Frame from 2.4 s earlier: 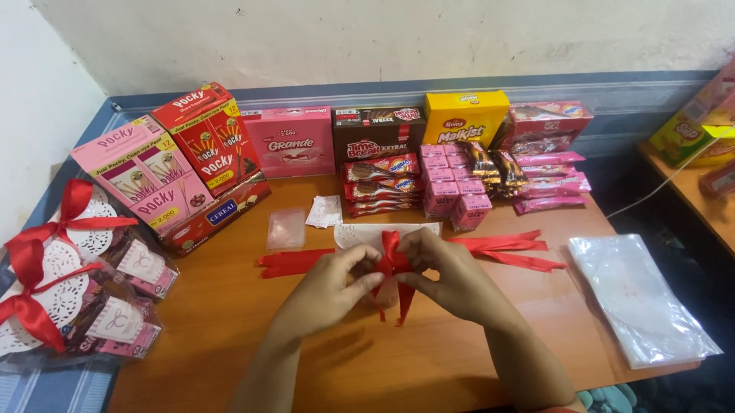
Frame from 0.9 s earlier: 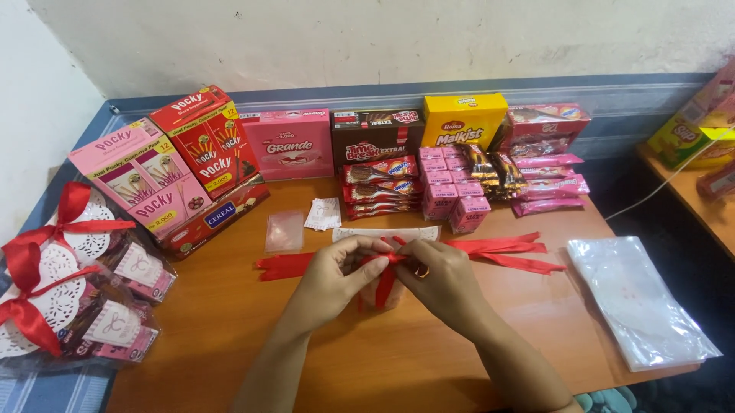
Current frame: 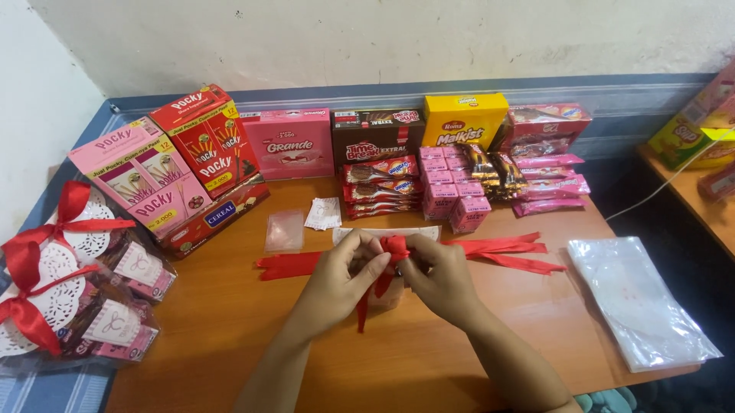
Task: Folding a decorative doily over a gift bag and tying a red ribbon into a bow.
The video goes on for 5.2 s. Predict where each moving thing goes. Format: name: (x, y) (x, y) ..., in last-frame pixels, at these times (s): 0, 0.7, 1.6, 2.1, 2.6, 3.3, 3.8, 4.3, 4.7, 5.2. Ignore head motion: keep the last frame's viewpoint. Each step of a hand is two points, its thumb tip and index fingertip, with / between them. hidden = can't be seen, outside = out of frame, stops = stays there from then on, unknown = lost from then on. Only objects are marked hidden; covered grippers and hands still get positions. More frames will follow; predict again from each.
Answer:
red satin ribbon: (393, 249) (394, 249) (393, 260) (396, 270) (391, 264) (384, 258) (383, 252) (387, 243) stops
left hand: (388, 258)/(384, 255) (391, 264)/(387, 255) (390, 265)/(391, 251) (388, 261)/(386, 258) (391, 262)/(386, 254) (377, 263)/(374, 243) (353, 251)/(357, 250) (324, 240)/(328, 239) (311, 239)/(317, 238) (309, 233)/(314, 235)
right hand: (401, 255)/(395, 252) (405, 250)/(394, 241) (418, 314)/(390, 270) (422, 374)/(377, 358) (405, 273)/(414, 268) (393, 273)/(401, 258) (416, 264)/(402, 257) (430, 252)/(418, 246) (438, 248)/(426, 243) (443, 241)/(433, 237)

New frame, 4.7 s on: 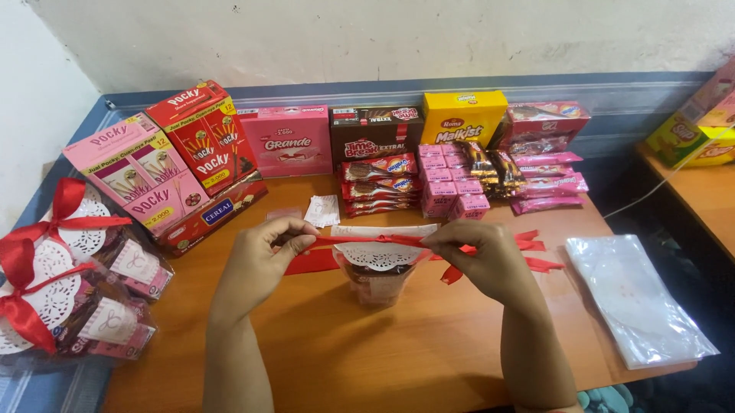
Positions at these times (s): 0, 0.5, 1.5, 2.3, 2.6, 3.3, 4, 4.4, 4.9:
left hand: (309, 236)/(315, 235) (307, 231)/(313, 233) (350, 257)/(347, 249) (364, 247)/(376, 257) (370, 255)/(377, 252) (363, 261)/(367, 262) (383, 251)/(386, 244) (387, 247)/(391, 242) (388, 251)/(395, 244)
right hand: (437, 245)/(425, 241) (442, 238)/(432, 235) (423, 261)/(420, 233) (407, 253)/(409, 238) (409, 278)/(403, 259) (407, 281)/(418, 275) (402, 246)/(400, 246) (400, 243)/(394, 244) (400, 242)/(395, 243)

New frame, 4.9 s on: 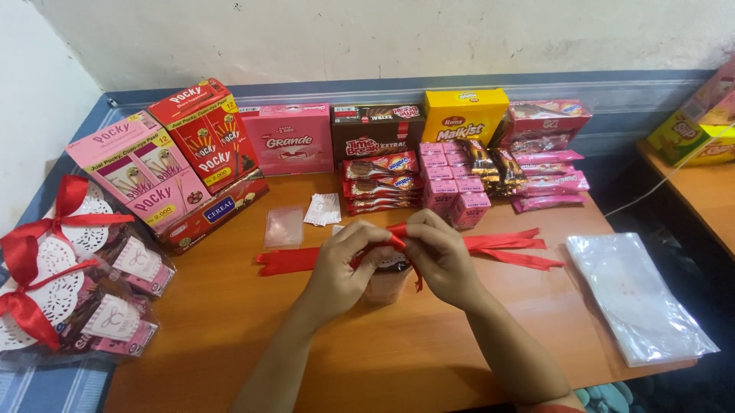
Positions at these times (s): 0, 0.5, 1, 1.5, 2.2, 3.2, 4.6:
left hand: (390, 248)/(398, 241) (396, 253)/(384, 235) (391, 249)/(382, 244) (388, 248)/(378, 246) (383, 243)/(381, 246) (385, 252)/(394, 255) (385, 252)/(383, 249)
right hand: (403, 239)/(397, 241) (403, 242)/(394, 237) (402, 249)/(406, 238) (393, 251)/(390, 232) (401, 242)/(399, 234) (400, 244)/(401, 241) (393, 251)/(395, 249)

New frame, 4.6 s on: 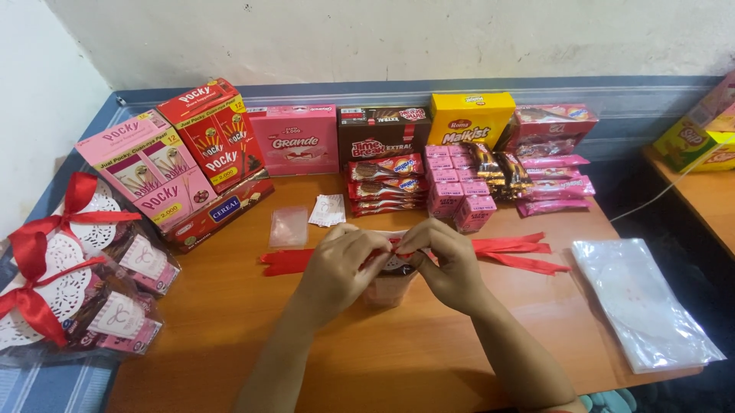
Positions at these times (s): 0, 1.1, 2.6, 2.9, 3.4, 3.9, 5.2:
red satin ribbon: (395, 247) (389, 251) (394, 241) (393, 239) (408, 247) (414, 247) (398, 246)
left hand: (392, 254)/(390, 250) (380, 243)/(360, 224) (347, 225)/(327, 233) (377, 233)/(370, 218) (399, 239)/(397, 235) (398, 244)/(403, 242) (392, 253)/(388, 263)
right hand: (400, 253)/(402, 251) (411, 251)/(395, 261) (434, 239)/(440, 243) (432, 247)/(434, 250) (414, 279)/(420, 245) (431, 241)/(422, 235) (417, 235)/(413, 229)

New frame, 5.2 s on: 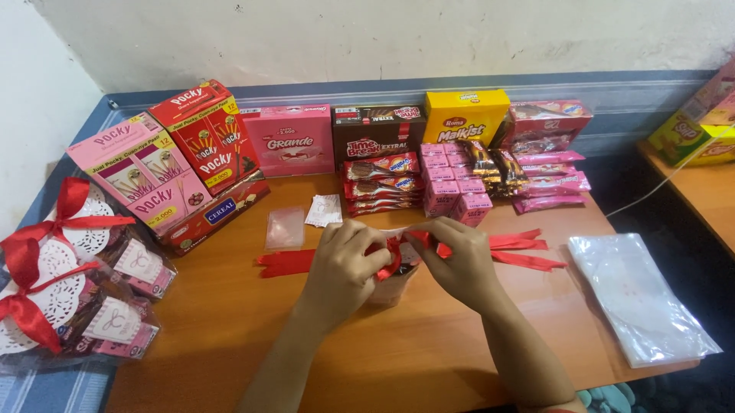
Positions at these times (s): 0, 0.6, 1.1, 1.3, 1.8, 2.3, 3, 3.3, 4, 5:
red satin ribbon: (394, 247) (394, 244) (388, 240) (382, 240) (375, 241) (387, 240) (399, 238) (402, 240) stops
left hand: (388, 254)/(383, 263) (392, 255)/(382, 266) (345, 241)/(348, 224) (359, 238)/(344, 229) (360, 235)/(352, 234) (358, 221)/(349, 215) (392, 237)/(389, 237) (391, 238)/(386, 242) (394, 240)/(389, 234) (406, 250)/(394, 250)
right hand: (412, 235)/(408, 229) (409, 233)/(406, 227) (414, 256)/(426, 236) (388, 252)/(381, 252) (386, 244)/(382, 248) (391, 251)/(392, 257) (415, 234)/(418, 227) (420, 228)/(416, 234) (422, 230)/(423, 223) (432, 227)/(432, 229)

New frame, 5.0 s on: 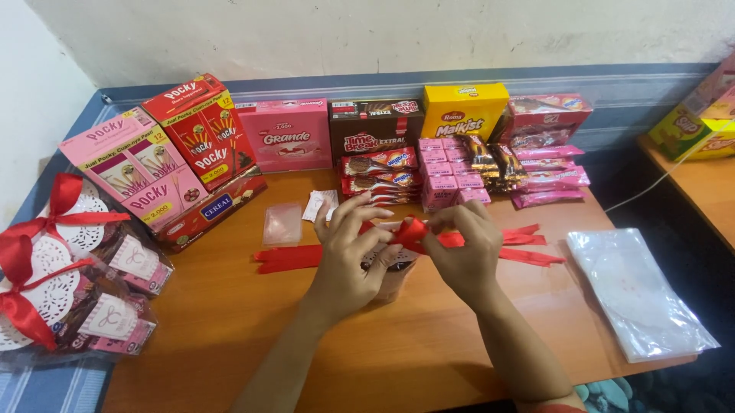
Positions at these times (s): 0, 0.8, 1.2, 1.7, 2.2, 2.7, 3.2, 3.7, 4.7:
red satin ribbon: (404, 234) (387, 234) (385, 232) (391, 231) (393, 232) (395, 232) (386, 233) stops
left hand: (403, 246)/(391, 246) (339, 224)/(336, 206) (344, 225)/(353, 209) (386, 241)/(383, 229) (386, 238)/(377, 245) (387, 241)/(379, 251) (336, 229)/(331, 218) (354, 222)/(350, 223) (374, 230)/(380, 231)
right hand: (430, 222)/(429, 225) (423, 242)/(419, 239) (420, 235)/(421, 220) (405, 238)/(422, 229) (404, 230)/(414, 237) (407, 229)/(422, 241) (411, 232)/(422, 237) (413, 229)/(419, 229) (412, 232)/(408, 217)

